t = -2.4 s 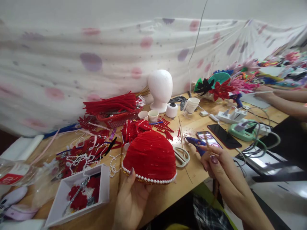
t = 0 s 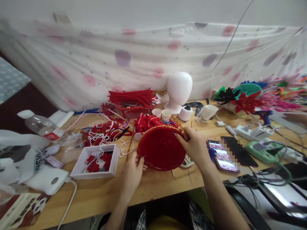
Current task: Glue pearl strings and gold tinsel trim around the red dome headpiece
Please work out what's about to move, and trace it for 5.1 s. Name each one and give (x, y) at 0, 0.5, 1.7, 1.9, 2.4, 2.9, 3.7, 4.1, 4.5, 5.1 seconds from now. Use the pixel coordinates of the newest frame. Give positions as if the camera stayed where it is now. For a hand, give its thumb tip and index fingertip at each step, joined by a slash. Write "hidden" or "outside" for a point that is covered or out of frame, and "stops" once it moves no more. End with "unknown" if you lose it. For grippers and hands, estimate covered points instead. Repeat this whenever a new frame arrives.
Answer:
red dome headpiece with pearl trim: (162, 147) (153, 135) (161, 140) (161, 136) (163, 136) (158, 135) (154, 134) (158, 138) (156, 134) (159, 135)
gold tinsel stem: (182, 132) (175, 140) (184, 137) (186, 144) (195, 139) (187, 135) (186, 133) (178, 139) (177, 139) (178, 143)
left hand: (143, 156)/(144, 151) (129, 145)/(131, 134) (139, 153)/(143, 147) (141, 151)/(145, 146) (149, 146)/(151, 143) (137, 139)/(143, 130) (130, 149)/(133, 129) (138, 148)/(136, 131) (136, 148)/(135, 132) (148, 150)/(144, 133)
right hand: (177, 134)/(184, 140) (173, 144)/(178, 147) (183, 151)/(178, 142) (180, 152)/(177, 143) (185, 146)/(182, 142) (178, 148)/(177, 138) (177, 146)/(176, 136) (176, 152)/(171, 137) (170, 144)/(170, 131) (172, 146)/(171, 134)

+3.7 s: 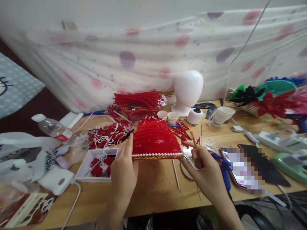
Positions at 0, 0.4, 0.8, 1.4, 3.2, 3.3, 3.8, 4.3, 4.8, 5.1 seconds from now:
red dome headpiece with pearl trim: (156, 140) (161, 145) (160, 139) (163, 140) (160, 146) (160, 146) (161, 144) (164, 145) stops
gold tinsel stem: (194, 141) (183, 147) (183, 146) (184, 150) (161, 162) (162, 160) (164, 159) (164, 157) (167, 158) (167, 157)
left hand: (131, 155)/(134, 134) (140, 154)/(137, 136) (138, 153)/(137, 137) (149, 158)/(145, 139) (91, 168)/(102, 175) (93, 168)/(82, 157) (151, 159)/(152, 161) (133, 154)/(132, 154) (155, 161)/(159, 158) (154, 162)/(155, 157)
right hand: (182, 155)/(181, 144) (181, 162)/(176, 144) (175, 151)/(175, 137) (178, 153)/(177, 139) (175, 156)/(172, 163) (175, 156)/(172, 162) (172, 160)/(170, 159) (184, 164)/(180, 160) (179, 161)/(175, 160) (179, 161)/(180, 159)

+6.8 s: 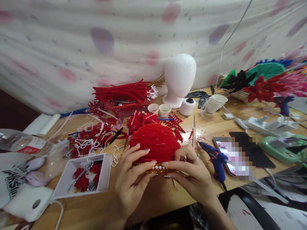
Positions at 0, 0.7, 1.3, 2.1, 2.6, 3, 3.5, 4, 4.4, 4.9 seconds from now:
gold tinsel stem: (158, 165) (163, 158) (175, 151) (172, 139) (166, 129) (171, 119) (171, 120) stops
blue hot glue gun: (216, 158) (216, 158) (215, 156) (221, 159) (228, 163) (210, 154) (204, 148) (205, 145) stops
left hand: (149, 170)/(153, 163) (144, 165)/(149, 161) (150, 167)/(154, 152) (141, 153)/(148, 139) (159, 160)/(161, 143) (160, 156)/(161, 144) (157, 157)/(161, 146) stops
right hand: (168, 168)/(162, 163) (214, 186)/(211, 181) (205, 154)/(207, 157) unknown

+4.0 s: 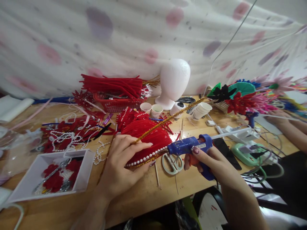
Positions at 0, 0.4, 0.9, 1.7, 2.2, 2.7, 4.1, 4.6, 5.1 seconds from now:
gold tinsel stem: (164, 121) (164, 121) (162, 120) (161, 119) (161, 120) (160, 121) (164, 125) (169, 130) (152, 113)
blue hot glue gun: (191, 146) (190, 147) (192, 147) (190, 150) (194, 149) (205, 148) (189, 148) (189, 148) (191, 153)
left hand: (146, 155)/(151, 145) (147, 155)/(150, 145) (146, 154)/(150, 143) (146, 155)/(150, 145) (144, 156)/(149, 145) (147, 153)/(152, 145) (144, 153)/(154, 152) (145, 153)/(153, 151) (145, 159)/(141, 150)
right hand: (188, 147)/(190, 164) (187, 147)/(190, 162) (190, 147)/(191, 164) (186, 152)/(184, 170) (193, 151)/(189, 167) (204, 147)/(195, 158) (194, 145)/(182, 144) (193, 146)/(181, 146) unknown

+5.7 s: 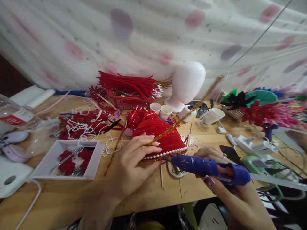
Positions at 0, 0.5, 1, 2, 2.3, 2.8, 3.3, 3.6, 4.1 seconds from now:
gold tinsel stem: (182, 119) (181, 119) (183, 120) (187, 122) (187, 121) (186, 122) (186, 121) (183, 121) (193, 128)
blue hot glue gun: (210, 169) (207, 165) (211, 166) (213, 169) (213, 169) (210, 168) (210, 167) (213, 168) (231, 166)
right hand: (201, 172)/(194, 173) (200, 168)/(196, 170) (204, 169)/(198, 169) (203, 170)/(194, 169) (204, 170)/(198, 178) (201, 170)/(197, 174) (202, 168)/(196, 169) (204, 170)/(199, 170) (238, 164)/(222, 151)

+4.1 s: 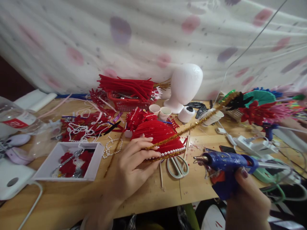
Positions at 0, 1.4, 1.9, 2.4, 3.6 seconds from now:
gold tinsel stem: (189, 128) (184, 129) (117, 110) (78, 138) (140, 162)
blue hot glue gun: (228, 165) (209, 154) (214, 158) (213, 155) (223, 171)
left hand: (157, 156)/(160, 157) (157, 156)/(162, 150) (123, 158)/(127, 160) (92, 173)/(91, 170) (152, 219)/(154, 180)
right hand: (234, 163)/(219, 151) (217, 152)/(201, 147) (220, 155)/(202, 150) (202, 149)/(198, 157) (149, 199)/(147, 201)

